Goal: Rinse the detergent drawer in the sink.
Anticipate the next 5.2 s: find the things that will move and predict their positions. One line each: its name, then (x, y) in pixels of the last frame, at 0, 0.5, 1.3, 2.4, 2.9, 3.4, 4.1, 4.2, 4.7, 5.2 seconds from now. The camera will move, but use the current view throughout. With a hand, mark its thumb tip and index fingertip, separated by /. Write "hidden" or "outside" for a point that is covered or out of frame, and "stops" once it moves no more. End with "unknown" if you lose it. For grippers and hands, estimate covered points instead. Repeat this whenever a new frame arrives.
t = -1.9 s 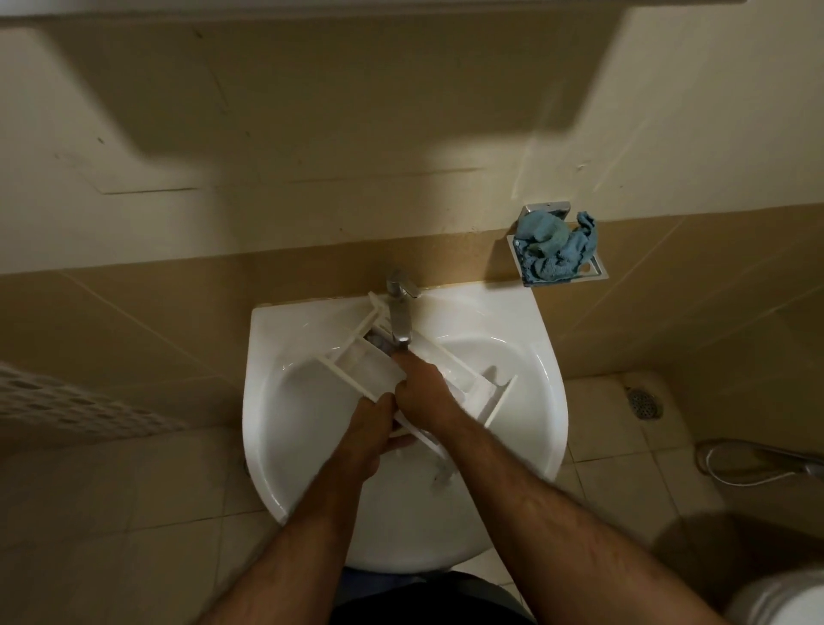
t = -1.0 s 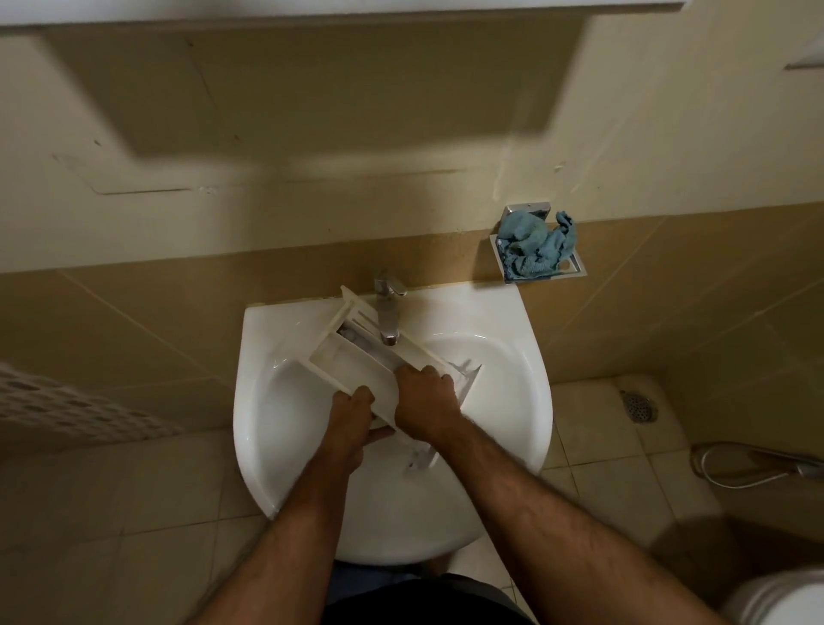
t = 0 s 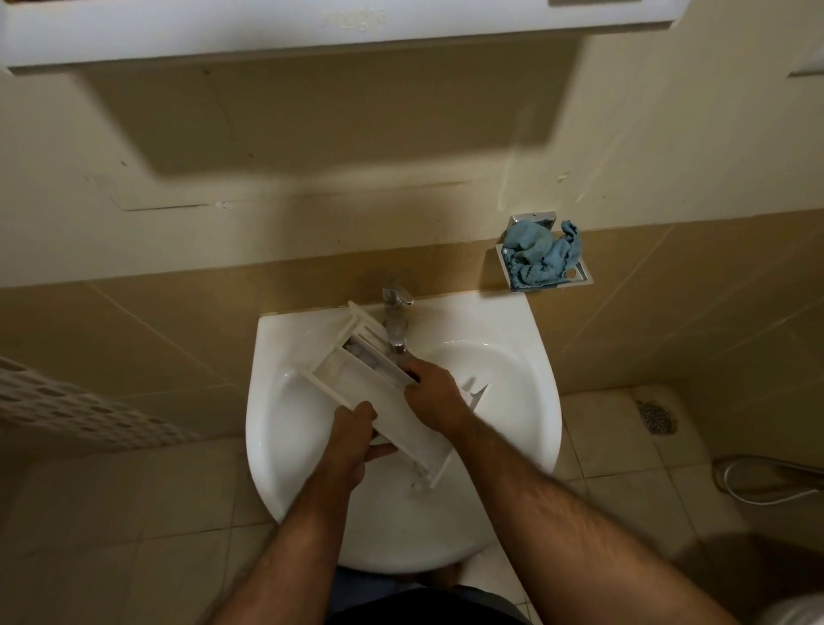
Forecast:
white plastic detergent drawer: (394, 392) (389, 395) (396, 384) (408, 376) (385, 397) (402, 394) (378, 407) (383, 409) (394, 421) (386, 403)
left hand: (371, 414)/(377, 405) (375, 420)/(382, 407) (385, 417)/(397, 413) (398, 401)/(407, 393) (406, 389)/(357, 383) (388, 357)/(384, 375) (315, 357)/(379, 370) (323, 352)/(383, 377) (373, 391)/(382, 407) (357, 376)/(372, 383)
right hand: (414, 390)/(395, 372) (416, 391)/(440, 376) (394, 404)/(391, 379) (470, 384)/(509, 346) (427, 424)/(422, 413) (400, 424)/(396, 421) (424, 382)/(410, 371) (422, 376)/(411, 365) (408, 364)/(417, 367) (414, 361)/(425, 374)

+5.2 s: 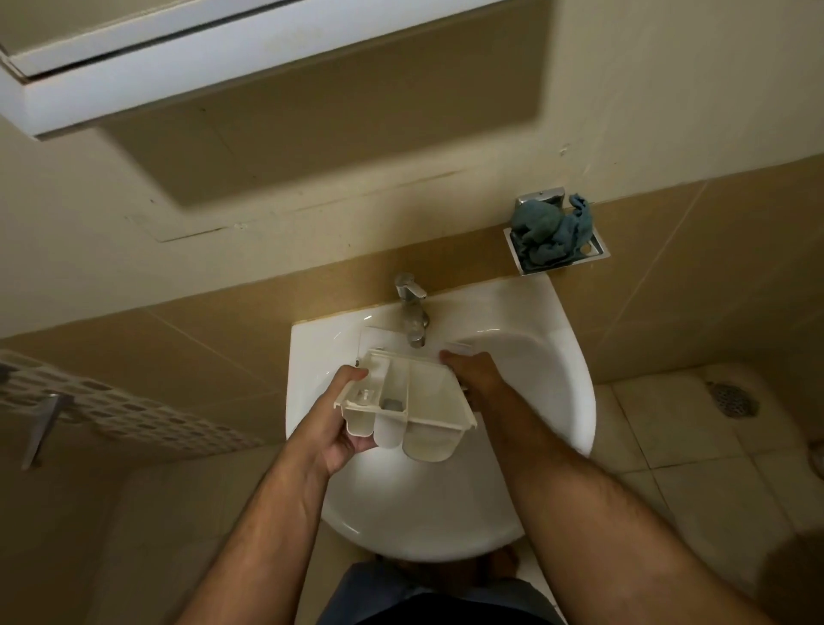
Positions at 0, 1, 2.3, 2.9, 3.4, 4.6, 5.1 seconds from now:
white plastic detergent drawer: (408, 397) (397, 415) (412, 449) (445, 443) (443, 427) (417, 384) (396, 397)
left hand: (372, 371)/(387, 377) (372, 458)/(381, 423) (389, 451)/(407, 463) (410, 397)/(445, 421) (431, 391)/(461, 403) (394, 364)/(418, 371) (370, 383)/(396, 382)
right hand: (435, 354)/(449, 367) (440, 373)/(445, 381) (396, 402)/(421, 420) (406, 435)/(433, 403) (418, 445)/(431, 423) (424, 354)/(438, 378) (400, 371)/(417, 396)

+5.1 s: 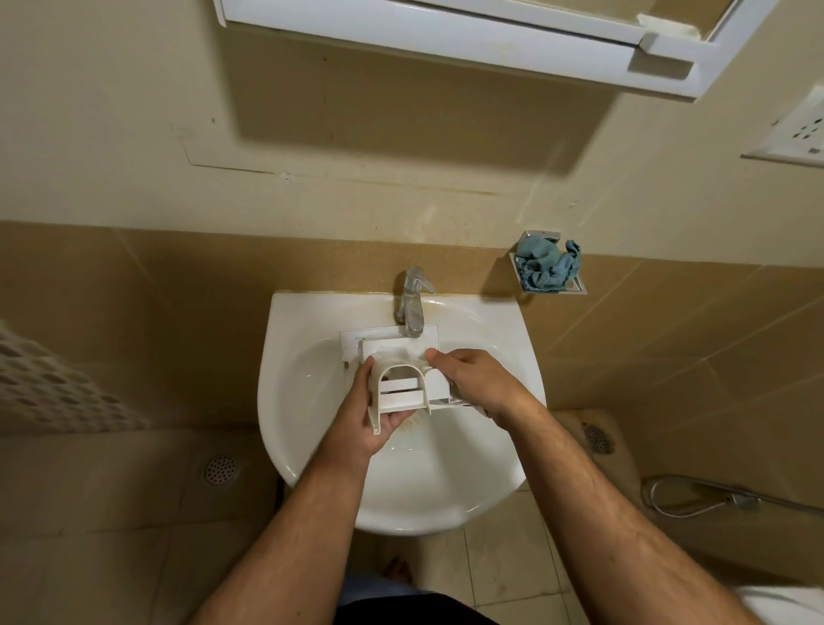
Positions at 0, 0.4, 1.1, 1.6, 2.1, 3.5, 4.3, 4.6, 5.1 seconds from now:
white plastic detergent drawer: (407, 374) (401, 387) (419, 406) (419, 404) (403, 385) (398, 369) (390, 368) (410, 362) (410, 355)
left hand: (379, 357)/(402, 362) (372, 379)/(402, 377) (417, 411)/(423, 412) (421, 416)/(428, 406) (427, 402)/(425, 400) (418, 375)/(404, 381) (416, 373)/(406, 378) (428, 357)/(413, 381) (409, 358)/(430, 363)
right hand: (427, 348)/(430, 375) (424, 367)/(435, 378) (477, 421)/(455, 390) (486, 416)/(456, 392) (471, 390)/(441, 367) (438, 354)/(448, 334) (426, 358)/(433, 339) (449, 365)/(450, 352) (410, 361)/(411, 340)

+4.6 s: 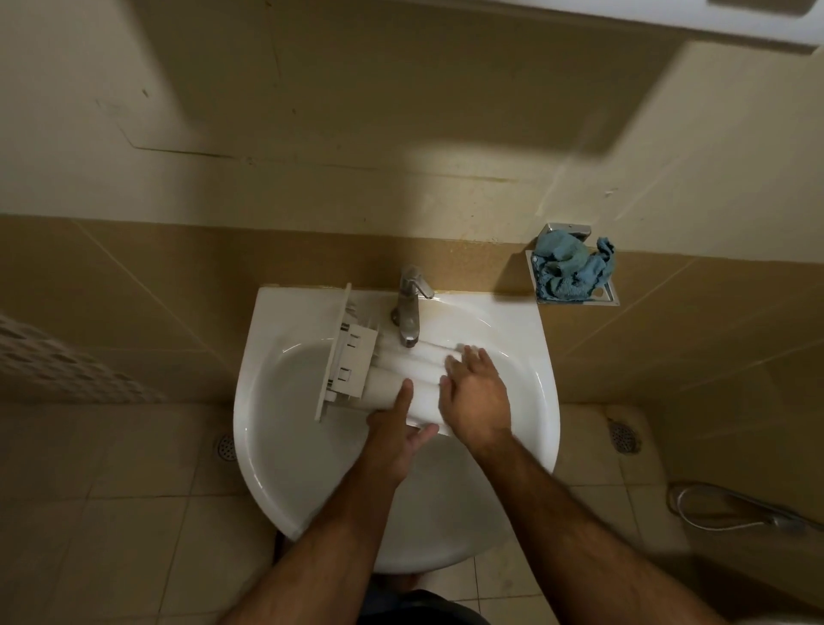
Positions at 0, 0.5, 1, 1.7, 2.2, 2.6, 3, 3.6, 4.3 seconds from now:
white plastic detergent drawer: (403, 374) (404, 366) (401, 360) (377, 361) (371, 393) (378, 409) (427, 428) (399, 459) (413, 449)
left hand: (420, 375)/(408, 392) (400, 371)/(427, 374) (405, 370)/(430, 370) (370, 363)/(396, 371) (370, 395)/(402, 398) (392, 409)/(444, 453) (428, 371)/(437, 403) (383, 415)/(380, 445) (374, 419)/(379, 440)
right hand: (447, 379)/(451, 362) (402, 374)/(406, 348) (407, 371)/(406, 354) (421, 379)/(444, 351) (422, 379)/(445, 389) (421, 369)/(466, 365) (445, 362)/(497, 364) (408, 387)/(442, 386) (394, 372)/(410, 356)

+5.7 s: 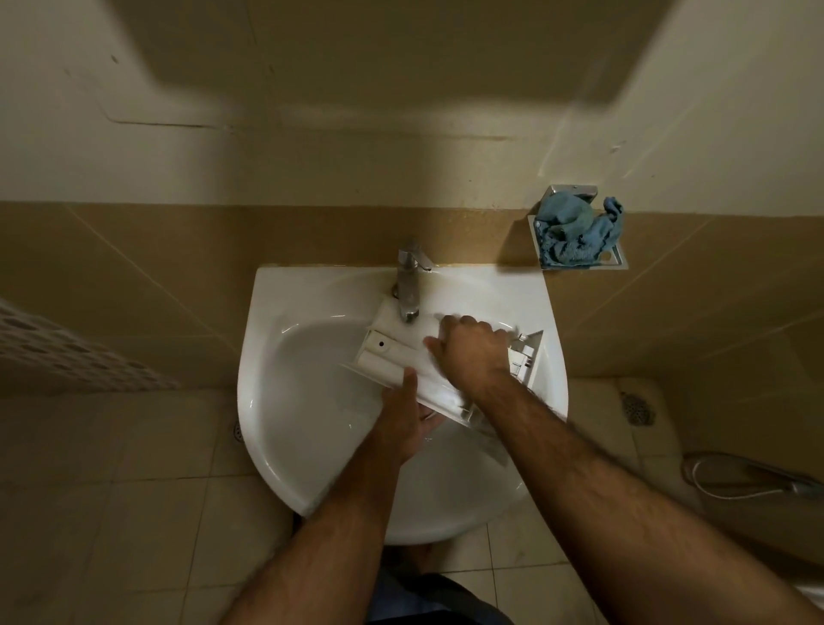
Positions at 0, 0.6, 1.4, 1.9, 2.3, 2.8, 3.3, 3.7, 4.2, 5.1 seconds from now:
white plastic detergent drawer: (440, 367) (400, 363) (416, 403) (412, 414) (421, 426) (401, 416) (399, 418) (395, 423) (388, 422) (360, 442)
left hand: (411, 368)/(418, 378) (370, 358)/(368, 363) (385, 377)/(375, 395) (374, 384)/(371, 400) (389, 377)/(384, 392) (371, 364)/(372, 382) (363, 374)/(366, 375) (355, 375)/(356, 371) (346, 377)/(353, 374) (315, 378)/(326, 377)
right hand: (428, 335)/(449, 324) (406, 347)/(440, 327) (437, 393)/(472, 384) (430, 408)/(469, 405) (438, 415)/(470, 425) (414, 401)/(449, 405) (428, 279)/(428, 272) (413, 289)/(421, 279) (416, 315)/(418, 294) (384, 404)/(398, 407)

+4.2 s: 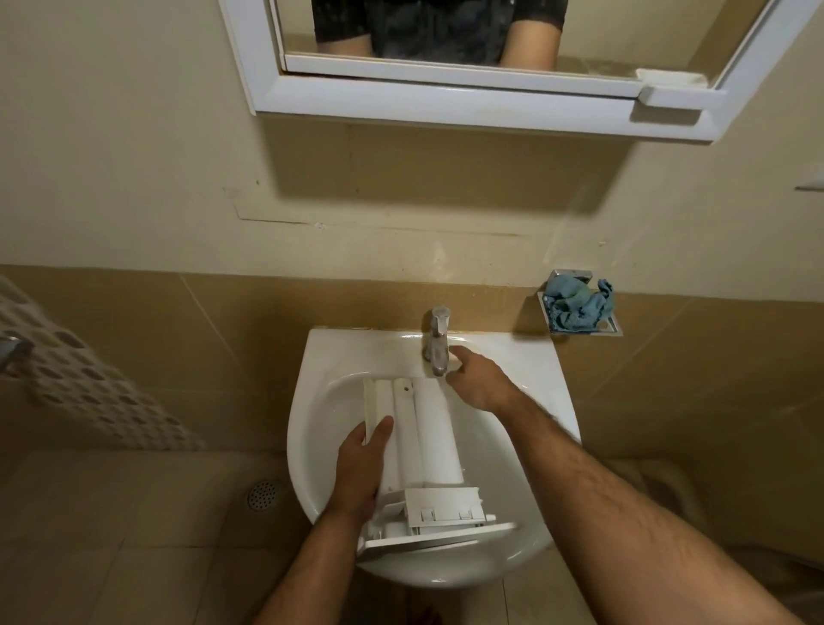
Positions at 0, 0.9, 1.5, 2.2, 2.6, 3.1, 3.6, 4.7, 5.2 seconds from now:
white plastic detergent drawer: (422, 460) (402, 471) (433, 382) (461, 277) (459, 298) (461, 284) (453, 393) (434, 167) (424, 190)
left hand: (389, 418)/(393, 417) (369, 411)/(373, 414) (409, 327)/(400, 308) (406, 298)/(446, 283) (418, 320)/(462, 309) (435, 362)/(409, 327) (384, 418)/(372, 384) (396, 288)/(386, 205) (390, 304)/(377, 212)
right hand: (447, 367)/(448, 352) (425, 434)/(434, 442) (484, 360)/(479, 321) (413, 229)/(434, 167) (407, 254)/(425, 202) (589, 206)/(498, 259) (549, 414)/(484, 335) (568, 338)/(569, 149) (559, 355)/(566, 177)

